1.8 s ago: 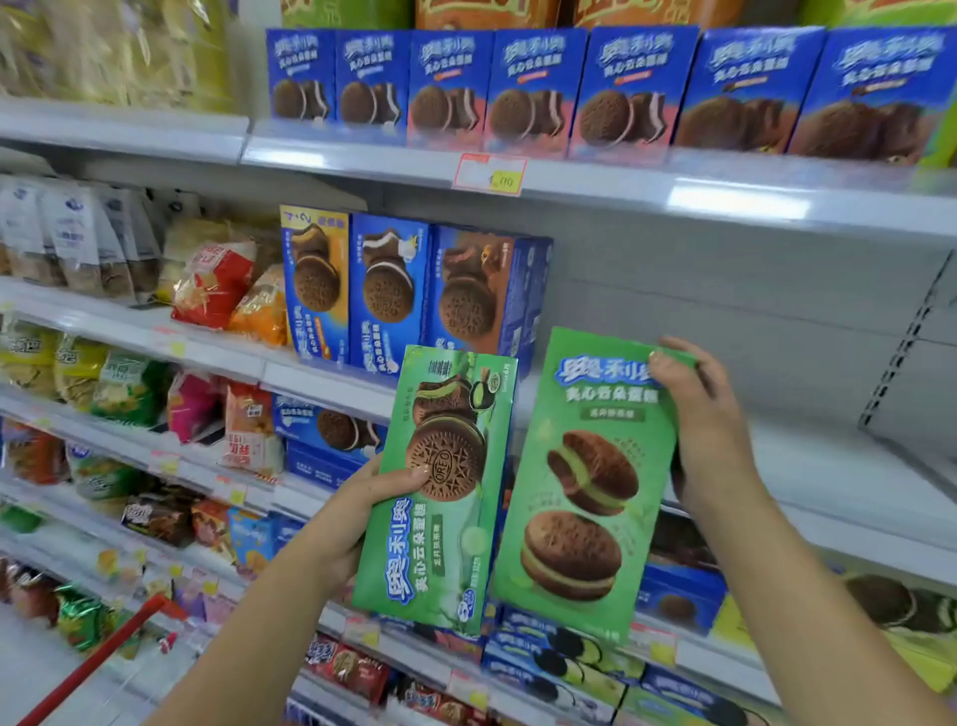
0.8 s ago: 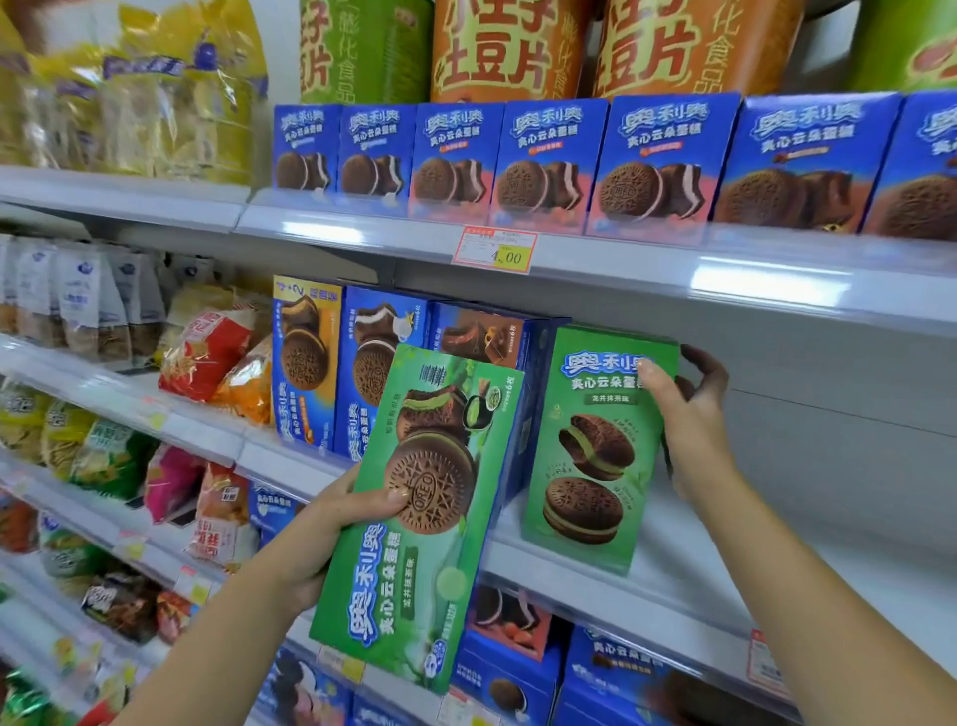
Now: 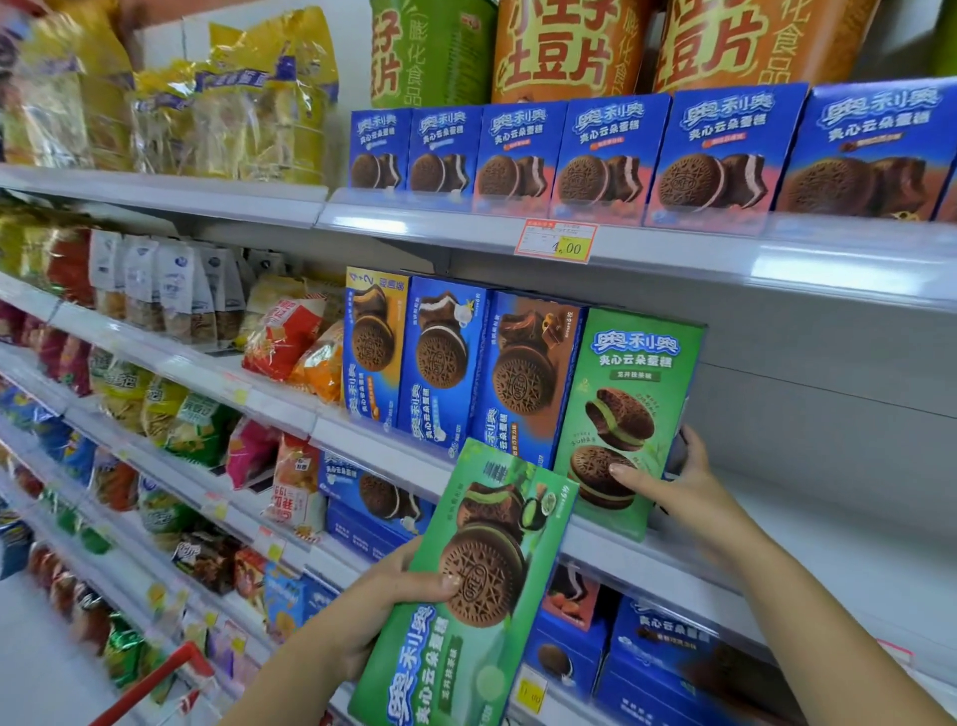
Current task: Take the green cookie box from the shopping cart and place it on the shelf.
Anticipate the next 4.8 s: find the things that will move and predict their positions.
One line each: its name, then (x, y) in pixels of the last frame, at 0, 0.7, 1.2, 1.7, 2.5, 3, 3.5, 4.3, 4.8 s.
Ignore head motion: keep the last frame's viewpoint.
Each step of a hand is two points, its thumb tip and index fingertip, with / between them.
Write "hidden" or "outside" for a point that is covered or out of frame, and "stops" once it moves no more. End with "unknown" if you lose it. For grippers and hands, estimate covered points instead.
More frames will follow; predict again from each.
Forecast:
green Oreo box with two cakes pictured: (624, 422) (623, 419) (715, 431) (694, 484) (632, 421) (620, 421) stops
green Oreo box with large cookie pictured: (467, 596) (475, 587) (443, 576) (460, 566) (408, 547) (426, 539) (466, 530) (461, 559) (424, 565)
left hand: (467, 613)/(467, 549) (463, 601)/(480, 551) (437, 602)/(458, 554) (449, 593)/(471, 555) (404, 555)/(427, 556) (425, 545)/(442, 544) (442, 516)/(452, 511) (381, 460)/(406, 459) (342, 476)/(371, 475)
right hand: (610, 470)/(666, 420) (604, 483)/(696, 432) (773, 477)/(783, 397) (756, 549)/(789, 454) (623, 446)/(672, 395) (692, 467)/(704, 444) (498, 605)/(515, 519) (589, 523)/(585, 511) (628, 383)/(712, 334)

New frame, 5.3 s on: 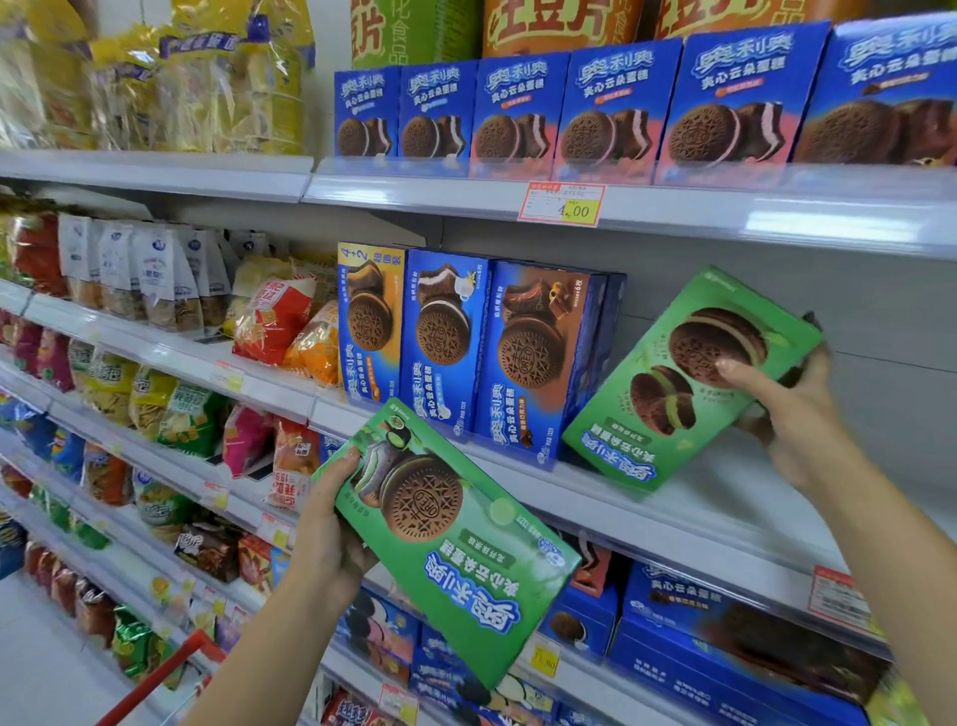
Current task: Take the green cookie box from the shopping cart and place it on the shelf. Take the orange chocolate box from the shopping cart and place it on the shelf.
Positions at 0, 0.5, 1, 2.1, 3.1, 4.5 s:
green Oreo box with two cakes pictured: (688, 380) (637, 383) (637, 383) (639, 383) (632, 385) hidden
green Oreo box with large cookie pictured: (446, 536) (481, 528) (589, 542) (708, 382) hidden hidden
left hand: (365, 455)/(390, 452) (388, 442)/(417, 441) (526, 451)/(504, 412) (648, 449)/(652, 376) (575, 501)/(577, 429) outside
right hand: (703, 366)/(781, 312) (721, 382)/(754, 353) (730, 614)/(697, 493) (691, 405)/(700, 372) (779, 419)/(760, 402) outside

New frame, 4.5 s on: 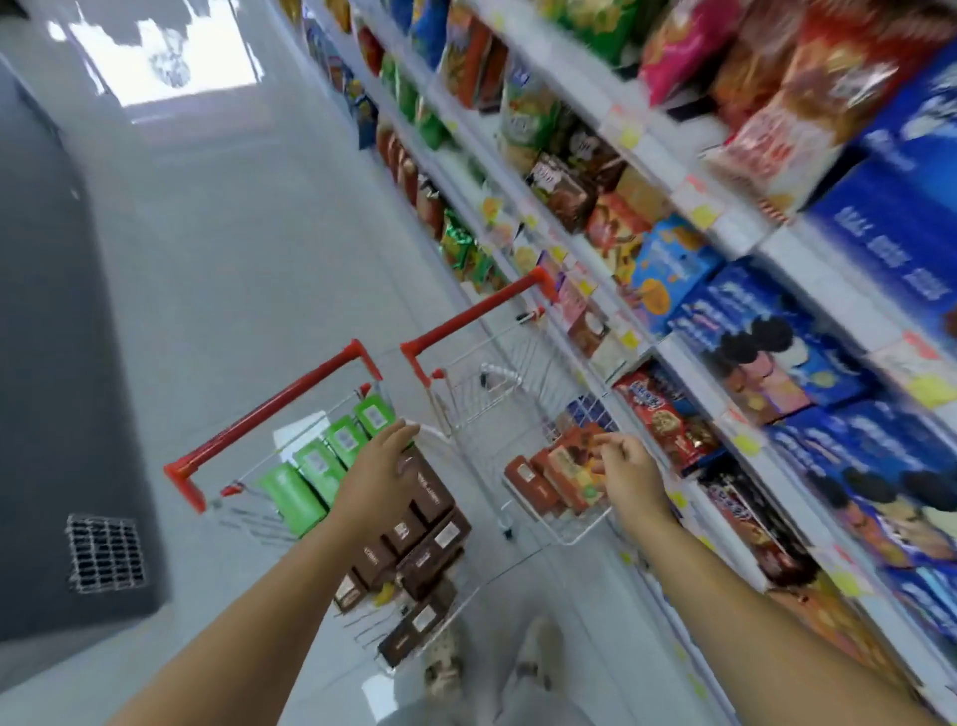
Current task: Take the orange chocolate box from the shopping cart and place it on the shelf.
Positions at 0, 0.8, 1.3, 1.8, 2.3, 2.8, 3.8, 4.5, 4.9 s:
orange chocolate box: (580, 467) (580, 467) (580, 467) (580, 467) (584, 454) (580, 459) (512, 445) (569, 420) (811, 433)
orange chocolate box: (556, 475) (556, 475) (556, 475) (556, 475) (556, 475) (566, 459) (583, 432) (713, 407) outside
orange chocolate box: hidden (548, 475) (548, 475) (548, 475) (548, 475) (555, 466) (570, 449) (636, 428) (810, 528)
left hand: (414, 456)/(419, 420) (337, 519)/(341, 494) (350, 548)/(349, 517) (351, 543)/(352, 513) (495, 457)/(500, 434) (574, 449)/(552, 455) (510, 432)/(490, 430) (578, 391)/(565, 381) (935, 438)/(854, 409)
right hand: (605, 443)/(590, 441) (432, 498)/(439, 462) (389, 535)/(405, 479) (379, 528)/(406, 462) (569, 464)/(605, 446) (571, 463)/(589, 476) (571, 468)/(583, 419) (770, 439)/(761, 368) outside

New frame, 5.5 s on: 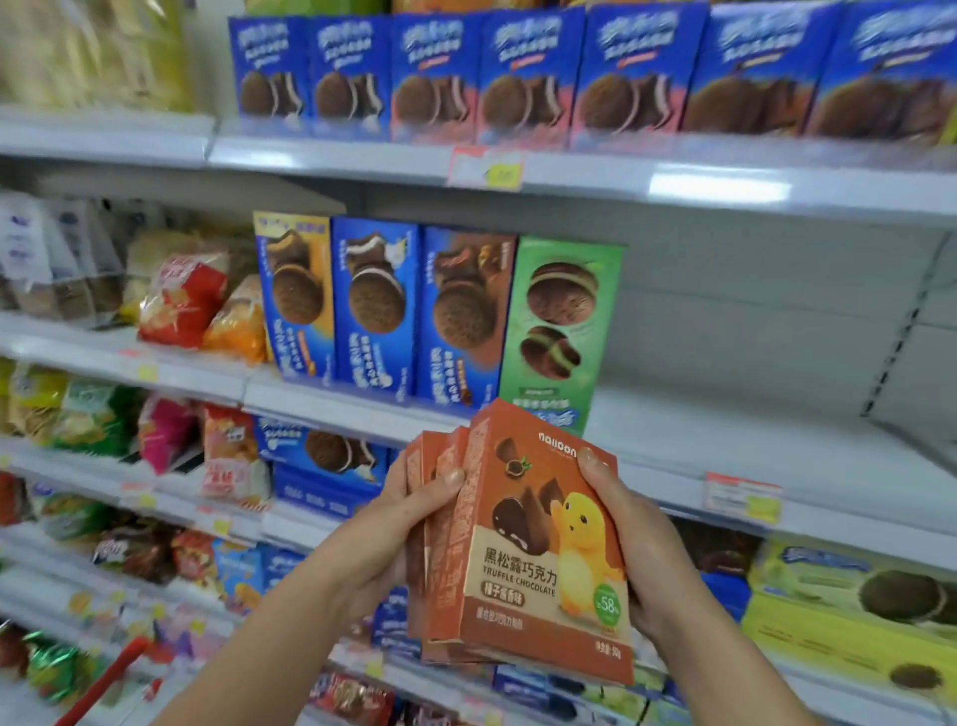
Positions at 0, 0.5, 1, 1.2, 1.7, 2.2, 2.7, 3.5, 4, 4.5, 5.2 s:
orange chocolate box: (420, 531) (459, 460) (492, 400) (532, 401) (653, 476) (623, 461) (627, 464) (799, 348) (701, 326) hidden hidden
orange chocolate box: (544, 542) (739, 341) (669, 387) (691, 378) stops
orange chocolate box: (447, 539) (528, 484) (573, 485) (616, 489) (811, 484) (742, 386) (694, 324) stops
left hand: (474, 489)/(462, 456) (489, 431)/(474, 428) (536, 427)/(518, 416) (574, 429)/(553, 412) (649, 439)/(619, 428) (585, 425)/(570, 412) (588, 424)/(574, 418) (695, 351)/(687, 324) (600, 394)/(603, 373) (453, 460)/(456, 444) outside
right hand: (577, 464)/(543, 495) (786, 298)/(798, 304) (693, 348)/(688, 341) (754, 358)/(762, 343) (848, 447)/(797, 450) (752, 358)/(742, 356) (771, 345)/(708, 352) (817, 357)/(835, 334) (721, 329)/(668, 361) (812, 357)/(792, 353) outside

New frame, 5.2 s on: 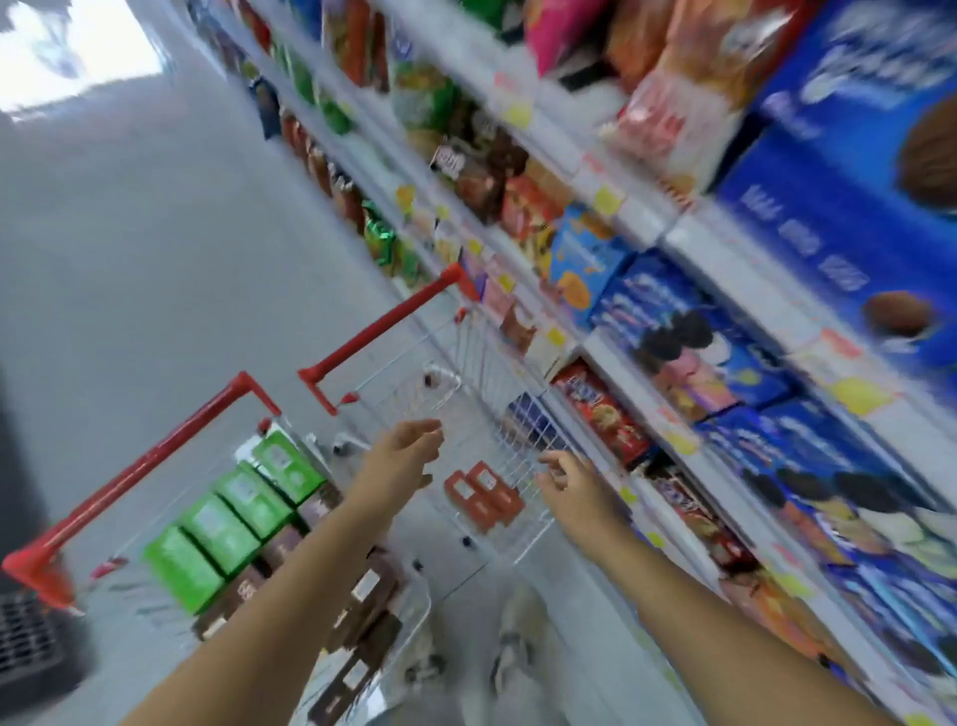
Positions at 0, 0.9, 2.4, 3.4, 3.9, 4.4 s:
orange chocolate box: (495, 491) (488, 453) hidden hidden hidden hidden
orange chocolate box: (471, 501) (524, 428) hidden hidden hidden hidden
left hand: (435, 432)/(439, 425) (474, 442)/(454, 414) unknown
right hand: (535, 470)/(532, 460) (504, 468)/(528, 410) unknown

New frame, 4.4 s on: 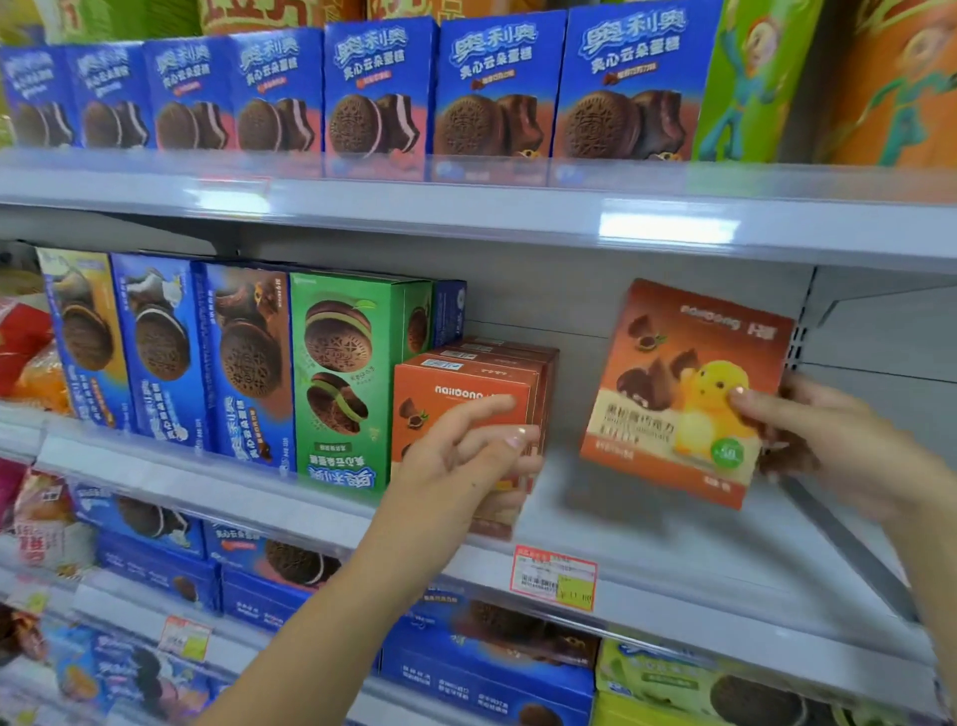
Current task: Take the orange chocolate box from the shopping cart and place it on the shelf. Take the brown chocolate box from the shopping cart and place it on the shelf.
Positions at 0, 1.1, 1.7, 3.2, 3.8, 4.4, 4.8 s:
orange chocolate box: (685, 392) (545, 340) hidden hidden hidden hidden hidden
left hand: (509, 437)/(519, 407) (393, 487)/(413, 466) outside outside outside outside outside
right hand: (708, 400)/(709, 390) (605, 404)/(590, 370) (347, 700)/outside outside outside outside outside

